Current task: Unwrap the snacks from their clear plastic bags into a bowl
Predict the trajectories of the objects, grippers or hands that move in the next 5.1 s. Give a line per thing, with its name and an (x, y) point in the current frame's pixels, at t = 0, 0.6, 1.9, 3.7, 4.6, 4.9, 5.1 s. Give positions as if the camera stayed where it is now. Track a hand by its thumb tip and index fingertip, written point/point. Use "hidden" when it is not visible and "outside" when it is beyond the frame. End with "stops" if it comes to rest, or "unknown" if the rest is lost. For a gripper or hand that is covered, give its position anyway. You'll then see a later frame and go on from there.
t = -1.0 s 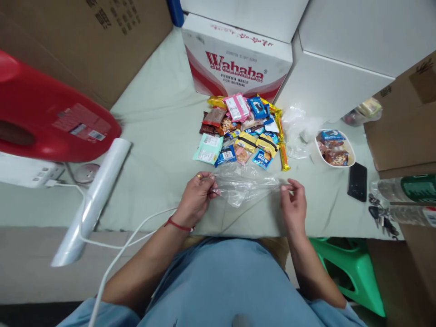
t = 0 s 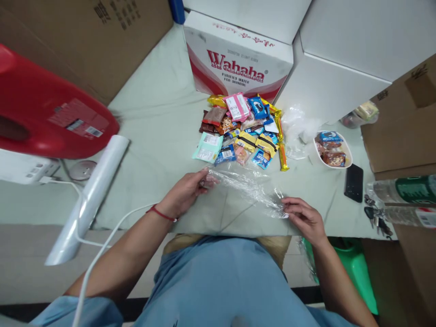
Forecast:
clear plastic wrap sheet: (247, 189) (241, 196) (245, 201) (244, 204) (241, 209) (246, 211) (244, 212)
pink snack packets: (238, 107) (238, 107) (238, 107) hidden (246, 189) (248, 186) (245, 190)
left hand: (211, 167)/(214, 179) (208, 175)/(215, 190) unknown
right hand: (287, 214)/(284, 213) (288, 214)/(283, 213) (265, 239)/(259, 231) unknown

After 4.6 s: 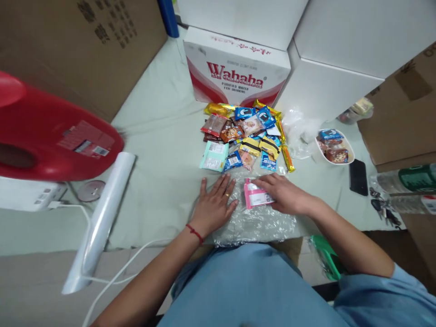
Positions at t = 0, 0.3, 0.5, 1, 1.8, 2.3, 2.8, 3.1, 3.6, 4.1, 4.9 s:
clear plastic wrap sheet: (253, 213) (258, 215) (256, 217) (256, 218) (255, 218) (254, 210) (253, 203) (255, 192) (255, 189) (258, 190) (260, 192)
left hand: (236, 201)/(237, 181) (236, 201)/(237, 180) (236, 200)/(236, 178) (236, 201)/(235, 177) (230, 199)/(235, 180) (218, 197)/(225, 178) (222, 222)/(235, 201) (224, 199)/(225, 202) (205, 205)/(208, 197) (248, 200)/(256, 191) (250, 202)/(257, 191)
right hand: (270, 201)/(249, 180) (262, 204)/(254, 180) (260, 205)/(255, 183) (266, 204)/(259, 181) (255, 208)/(252, 186) (276, 244)/(273, 219) (290, 203)/(282, 201) (283, 190)/(279, 193) (285, 178)/(283, 175) (257, 165)/(253, 164) (255, 171)/(254, 166)

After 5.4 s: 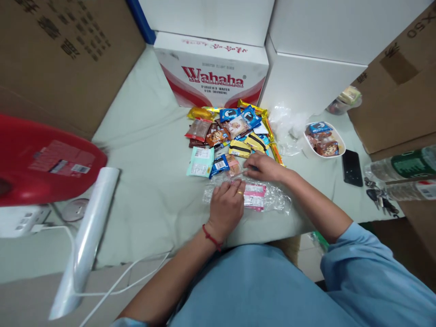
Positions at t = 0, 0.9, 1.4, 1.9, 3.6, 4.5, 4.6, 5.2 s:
clear plastic wrap sheet: (249, 193) (255, 207) (248, 196) (237, 209) hidden (274, 188) (270, 189) (269, 209)
pink snack packets: (250, 195) (248, 197) (239, 190) (245, 202) (254, 163) (257, 167) stops
left hand: (241, 195)/(245, 185) (241, 175)/(241, 170) (214, 172)/(215, 175) (211, 171)/(212, 174) (264, 189)/(273, 190) (261, 189)/(258, 191) (266, 192)/(262, 194) (252, 196)/(254, 196)
right hand: (245, 172)/(245, 171) (251, 174)/(251, 177) (272, 180)/(269, 177) (249, 205)/(239, 187) unknown

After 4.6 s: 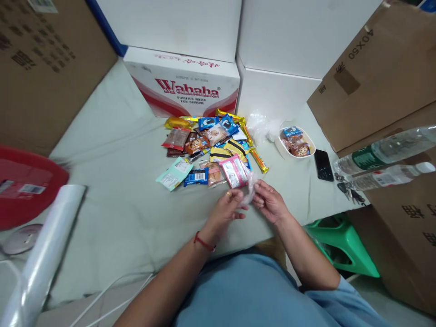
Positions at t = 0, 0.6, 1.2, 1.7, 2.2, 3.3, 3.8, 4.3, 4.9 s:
clear plastic wrap sheet: (249, 191) (249, 210) (238, 189) (233, 192) (230, 195) (222, 201) (231, 207) (233, 209) (229, 210)
left hand: (245, 194)/(242, 196) (231, 199)/(234, 199) (237, 203)/(236, 204) (219, 194)/(218, 198) (222, 193)/(214, 188) (211, 189)/(213, 194) (197, 187)/(192, 193) (204, 188)/(197, 192) (200, 232)/(198, 245)
right hand: (254, 185)/(253, 185) (259, 188)/(254, 188) (240, 193)/(243, 195) (242, 197)/(245, 196) (242, 201)/(244, 198) (233, 193)/(230, 192) (268, 184)/(268, 187) (274, 206)/(265, 205) (229, 220)/(230, 225)

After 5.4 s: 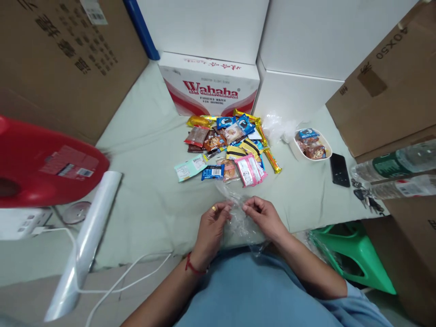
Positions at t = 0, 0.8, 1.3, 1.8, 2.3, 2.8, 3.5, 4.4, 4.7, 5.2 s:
clear plastic wrap sheet: (238, 216) (234, 219) (237, 211) (235, 207) (245, 214) (246, 214) (247, 208) (247, 215) (245, 219) (245, 220)
pink snack packets: (250, 170) (250, 170) (250, 170) (250, 170) (250, 170) (250, 172) (288, 178) (238, 197) (236, 201) (241, 198)
left hand: (230, 205)/(229, 208) (208, 209)/(201, 194) (205, 194)/(206, 202) (211, 218)/(215, 207) (211, 212)/(216, 204) (226, 224)/(229, 204) (227, 212)/(228, 194) (219, 210)/(223, 191) stops
right hand: (241, 206)/(245, 210) (266, 215)/(261, 200) (270, 185)/(271, 189) (263, 235)/(256, 234) (284, 181)/(280, 182) (250, 177)/(256, 172) (295, 185)/(294, 175) (242, 208)/(234, 187) (240, 213)/(231, 190) (246, 208)/(238, 188)

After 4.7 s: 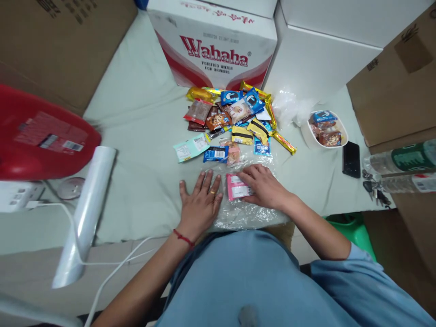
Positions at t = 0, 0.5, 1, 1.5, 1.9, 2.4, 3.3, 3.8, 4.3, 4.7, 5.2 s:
clear plastic wrap sheet: (249, 204) (249, 206) (243, 204) (239, 195) (238, 179) (238, 177) (231, 178) (235, 186) (242, 185) (247, 179) (244, 183)
left hand: (220, 194)/(223, 175) (220, 194)/(223, 175) (215, 194)/(217, 174) (209, 224)/(218, 218) (203, 177)/(207, 183) (194, 171)/(192, 170) (232, 189)/(240, 180) (191, 184)/(194, 176) (217, 185)/(215, 188) (246, 199)/(245, 183) (234, 194)/(243, 180)
right hand: (244, 198)/(235, 175) (250, 194)/(243, 173) (239, 195)/(233, 173) (271, 225)/(266, 221) (267, 173)/(268, 178) (265, 171)/(266, 175) (243, 172)/(238, 171) (242, 197)/(226, 191) (237, 204)/(226, 193) (259, 196)/(250, 187) (260, 176)/(260, 181)

